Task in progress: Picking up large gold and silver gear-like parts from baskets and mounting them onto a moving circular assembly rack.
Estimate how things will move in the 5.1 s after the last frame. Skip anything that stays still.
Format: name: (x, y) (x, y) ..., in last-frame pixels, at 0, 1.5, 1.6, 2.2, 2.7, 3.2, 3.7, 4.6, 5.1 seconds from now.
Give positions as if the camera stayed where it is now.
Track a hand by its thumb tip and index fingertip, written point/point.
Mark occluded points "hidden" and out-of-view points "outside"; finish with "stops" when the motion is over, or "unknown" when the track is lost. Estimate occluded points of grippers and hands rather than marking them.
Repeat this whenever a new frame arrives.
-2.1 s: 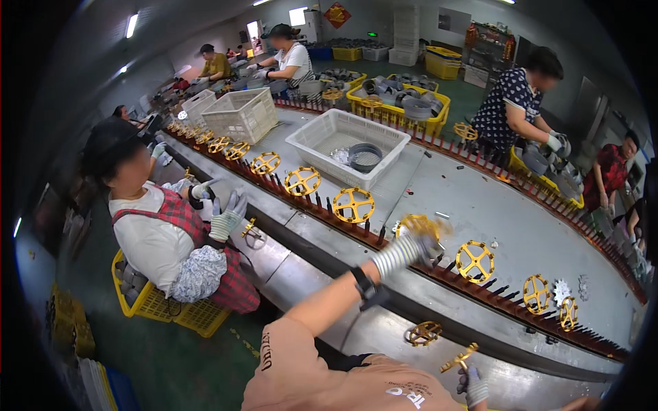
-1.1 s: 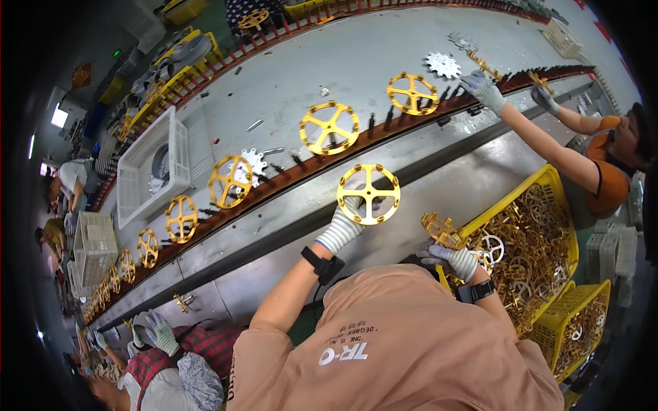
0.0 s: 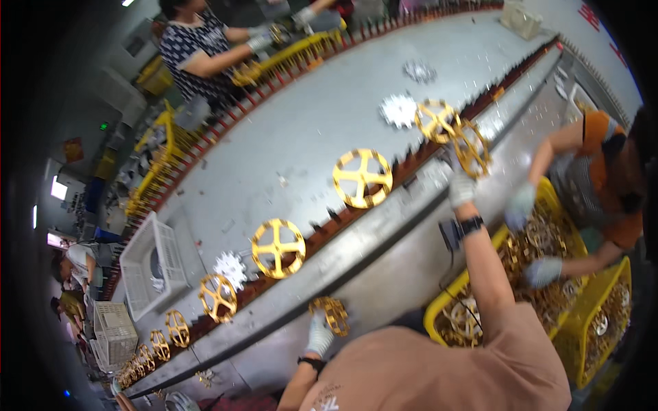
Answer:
gold spoked wheel: (329, 314) (326, 305) (326, 305) (326, 305) (326, 305) (323, 303) (326, 303) (342, 322) (346, 350)
gold spoked wheel: (378, 272) (378, 272) (378, 272) (378, 272) (378, 272) (386, 265) (394, 258) (389, 269) (391, 272)
gold spoked wheel: (471, 149) (419, 250) (423, 250) (419, 230) (333, 183) (307, 208) (188, 306) stops
gold spoked wheel: (437, 120) (323, 269) (328, 268) (262, 266) (213, 305) (170, 371) stops
left hand: (319, 309)/(329, 305) (330, 262)/(335, 257) (331, 255)/(337, 251) (296, 234)/(292, 225) (282, 275)/(274, 264) (326, 310)/(322, 303) (321, 303)/(314, 294) (340, 313)/(336, 312) (335, 350)/(346, 337)
right hand: (449, 149)/(454, 140) (413, 264)/(413, 272) (419, 261)/(418, 270) (408, 252)/(405, 250) (321, 204)/(320, 195) (296, 229)/(294, 221) (349, 288)/(346, 281) (381, 270)/(390, 269) (390, 281)/(391, 282)

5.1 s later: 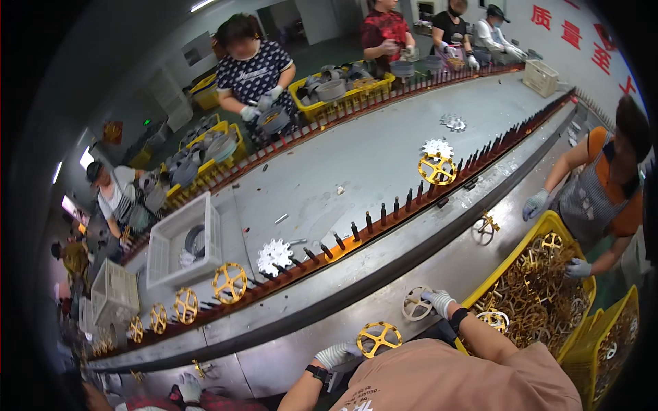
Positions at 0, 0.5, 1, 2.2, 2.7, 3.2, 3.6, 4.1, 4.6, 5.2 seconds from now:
gold spoked wheel: (378, 340) (321, 340) (217, 280) (142, 305) (142, 305) (142, 305) (142, 305) hidden hidden hidden
gold spoked wheel: (417, 303) (417, 307) (401, 317) (283, 310) (204, 286) (195, 289) (185, 301) (160, 318) stops
gold spoked wheel: (437, 169) (437, 169) (437, 169) (437, 169) (437, 169) (268, 262) (207, 258) (203, 299) (181, 308) (181, 308)
gold spoked wheel: hidden hidden hidden hidden hidden hidden hidden hidden (496, 315) (370, 313)
left hand: (360, 349)/(373, 340) (333, 339)/(328, 330) (255, 274)/(250, 266) (260, 312)/(267, 313) (227, 294)/(226, 286) (200, 303)/(194, 298) (196, 312)/(193, 307) (208, 333)/(201, 327) (350, 345)/(350, 342) (355, 319)/(367, 307)
right hand: (423, 293)/(422, 297) (422, 296)/(422, 303) (416, 306)/(415, 311) (308, 305)/(310, 301) (307, 317)/(306, 292) (279, 270)/(284, 257) (233, 265)/(235, 264) (222, 310)/(221, 305) (514, 321)/(517, 318) (387, 320)/(380, 316)

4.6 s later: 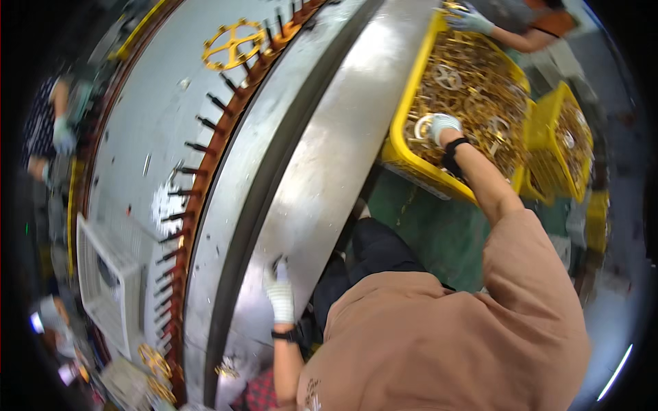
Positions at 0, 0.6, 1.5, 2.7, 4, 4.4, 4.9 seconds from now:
gold spoked wheel: (424, 128) (272, 218) (228, 319) (179, 376) (219, 33) stops
gold spoked wheel: hidden hidden hidden (277, 364) (282, 79) (214, 33) (212, 57)
gold spoked wheel: hidden hidden hidden hidden hidden (465, 140) (417, 130)
left hand: (289, 254)/(287, 249) (258, 240)/(263, 213) (227, 326)/(211, 317) (280, 339)/(277, 335) (297, 86)/(290, 85) (235, 37)/(228, 38) (232, 74)/(225, 75)
right hand: (448, 128)/(450, 123) (296, 211)/(287, 209) (236, 307)/(234, 299) (166, 366)/(172, 369) (474, 151)/(471, 148) (479, 156)/(466, 148) (425, 157)/(420, 148)

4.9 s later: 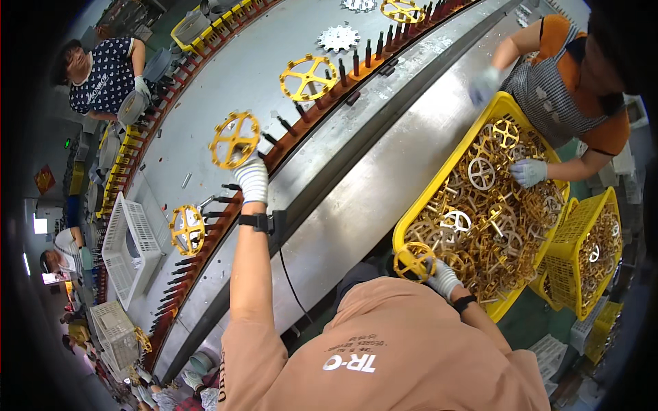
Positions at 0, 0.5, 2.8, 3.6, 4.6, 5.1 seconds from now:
gold spoked wheel: (234, 140) (207, 196) (207, 196) hidden hidden hidden
gold spoked wheel: (414, 261) (424, 154) (217, 188) (233, 139) stops
gold spoked wheel: hidden hidden (272, 113) (316, 72) stops
gold spoked wheel: hidden hidden hidden (432, 206) (504, 137) (447, 195)
gold spoked wheel: hidden hidden hidden hidden (531, 195) (460, 33)
left hand: (254, 157)/(248, 155) (302, 221)/(297, 209) (237, 189)/(230, 183) (457, 213)/(456, 203) (496, 146)/(493, 136) (440, 188)/(443, 181)
right hand: (423, 276)/(421, 264) (433, 165)/(422, 179) (293, 123)/(290, 115) (522, 256)/(523, 260) (531, 225)/(524, 227) (445, 56)/(443, 53)

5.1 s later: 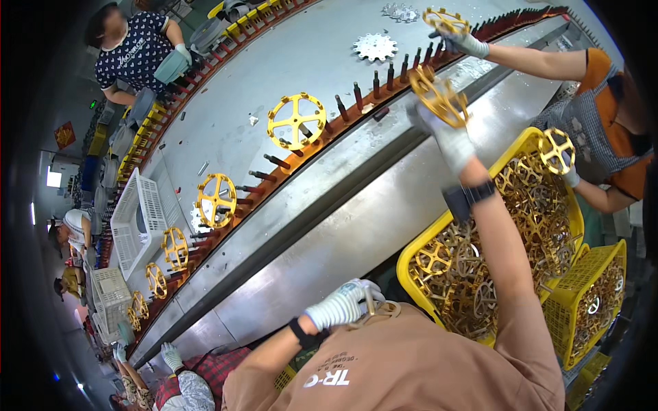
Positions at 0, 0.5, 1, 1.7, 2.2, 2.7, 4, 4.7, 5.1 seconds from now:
gold spoked wheel: (375, 311) (346, 270) (335, 216) (343, 212) (389, 186) (364, 200) (430, 189) (425, 204) (387, 208)
gold spoked wheel: (438, 97) (368, 54) (336, 85) (316, 107) (316, 107) (316, 107) (316, 107) hidden hidden
gold spoked wheel: hidden hidden hidden hidden (485, 139) (399, 62) (207, 229) stops
gold spoked wheel: hidden hidden hidden hidden (472, 184) (472, 184) (481, 201) (456, 212) (473, 161)
left hand: (370, 303)/(380, 292) (346, 265)/(349, 273) (338, 241)/(343, 236) (347, 226)/(346, 218) (390, 206)/(391, 200) (372, 218)/(369, 214) (421, 197)/(421, 194) (421, 209)/(422, 199) (385, 208)/(387, 209)
right hand: (425, 115)/(425, 107) (371, 72)/(372, 64) (333, 106)/(328, 94) (399, 164)/(390, 157) (489, 156)/(484, 153) (392, 71)/(392, 64) (480, 207)/(479, 189) (447, 225)/(441, 210) (469, 170)/(459, 178)

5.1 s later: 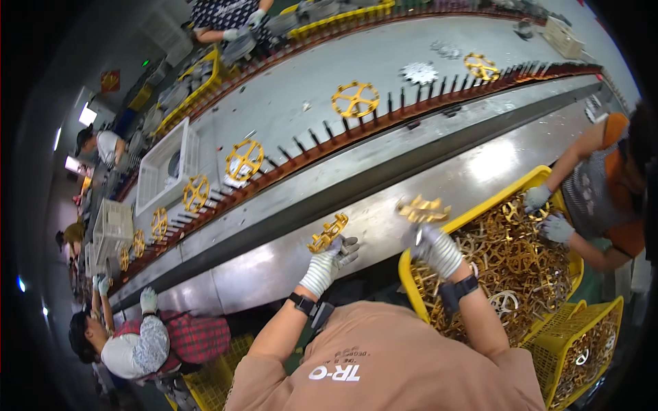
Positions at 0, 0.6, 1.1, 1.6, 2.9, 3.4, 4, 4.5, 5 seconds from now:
gold spoked wheel: (328, 233) (244, 171) (244, 154) (244, 170) (234, 172) (234, 172) (234, 172) (234, 172) hidden
gold spoked wheel: (423, 211) (359, 156) (304, 79) (325, 103) (366, 101) (374, 107) (359, 115) (328, 135) (304, 139)
gold spoked wheel: (355, 100) (355, 100) (351, 89) (337, 120) (303, 121) stops
gold spoked wheel: (481, 67) (481, 67) (481, 67) (481, 67) (481, 67) (481, 67) (481, 67) (384, 114) (350, 133)
left hand: (338, 237)/(343, 240) (278, 187)/(274, 177) (269, 162)/(266, 156) (243, 179)/(247, 170) (369, 194)/(362, 184) (359, 143)/(351, 135) (357, 138)/(351, 133) (325, 155)/(318, 152) (369, 172)/(364, 170)
right hand: (428, 223)/(416, 229) (365, 164)/(364, 160) (316, 92)/(315, 87) (328, 112)/(331, 108) (363, 118)/(364, 114) (354, 129)/(354, 121) (360, 140)/(357, 134) (384, 112)/(381, 109) (369, 137)/(368, 136)

